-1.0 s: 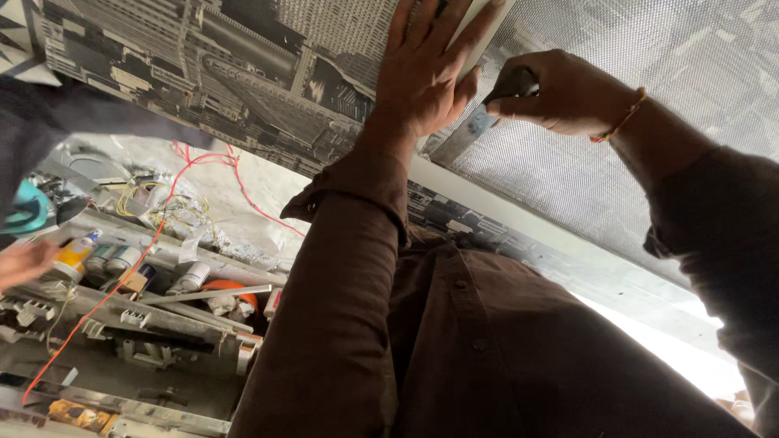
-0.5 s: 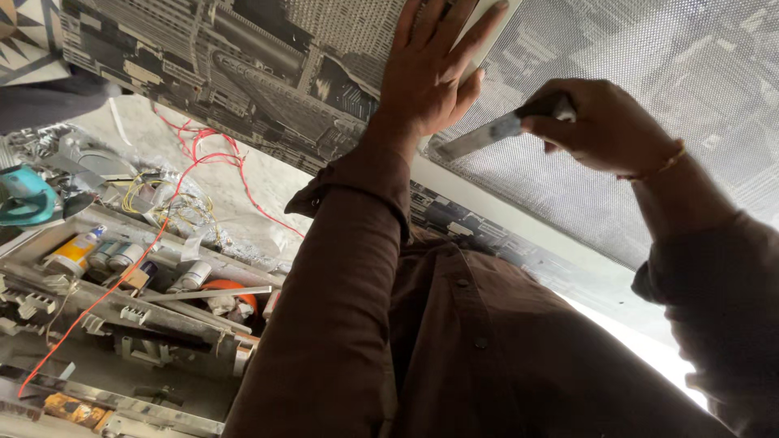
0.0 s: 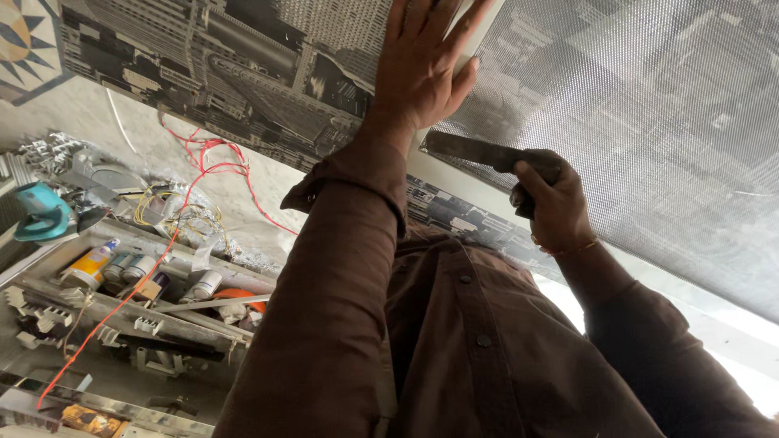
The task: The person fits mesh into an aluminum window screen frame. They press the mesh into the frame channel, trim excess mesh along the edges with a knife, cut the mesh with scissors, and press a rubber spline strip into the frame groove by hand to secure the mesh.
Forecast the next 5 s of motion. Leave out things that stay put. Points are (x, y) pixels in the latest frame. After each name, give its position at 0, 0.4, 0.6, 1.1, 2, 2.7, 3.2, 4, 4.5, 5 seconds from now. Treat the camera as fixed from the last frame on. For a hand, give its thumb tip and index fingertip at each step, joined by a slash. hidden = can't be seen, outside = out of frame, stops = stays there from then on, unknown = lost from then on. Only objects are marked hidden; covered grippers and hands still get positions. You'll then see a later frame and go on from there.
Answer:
flat-bladed knife with dark handle: (493, 155) (492, 158) (489, 164) (495, 166) (512, 135) (476, 113) (468, 107) (578, 152) (549, 125) (542, 170)
right hand: (521, 166)/(516, 161) (520, 169)/(513, 166) (510, 177)/(503, 180) (514, 183)/(503, 181) (539, 145)/(539, 139) (490, 117)/(498, 116) (479, 109)/(485, 103) (596, 153)/(594, 146) (562, 124)/(566, 116) (546, 175)/(553, 166)

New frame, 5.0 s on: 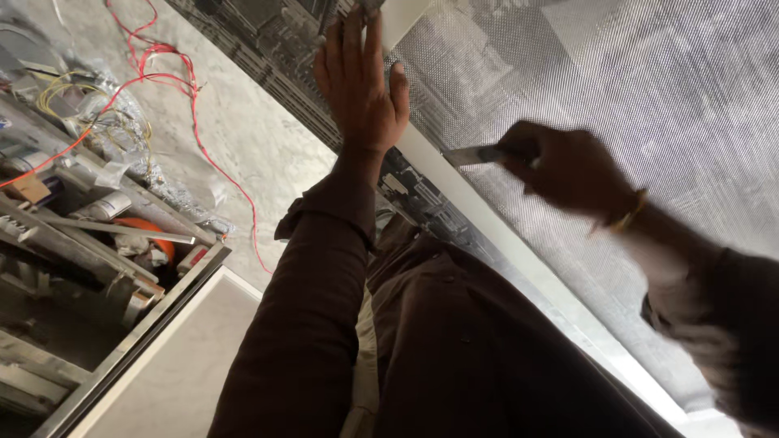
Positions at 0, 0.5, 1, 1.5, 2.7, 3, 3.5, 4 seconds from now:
flat-bladed knife with dark handle: (491, 153) (469, 142) (461, 105) (477, 114) (487, 135) (534, 159) (541, 174) (511, 165)
left hand: (399, 66)/(373, 15) (397, 66)/(373, 18) (394, 64)/(369, 17) (393, 65)/(370, 18) (387, 64)/(364, 15) (383, 57)/(360, 7) (481, 229)/(510, 181) (511, 153)/(498, 153)
right hand: (492, 158)/(501, 154) (472, 138)/(481, 142) (465, 109)/(475, 107) (488, 121)/(494, 121) (492, 141)/(501, 139) (551, 170)/(551, 163) (481, 223)/(520, 200) (539, 294)/(530, 308)

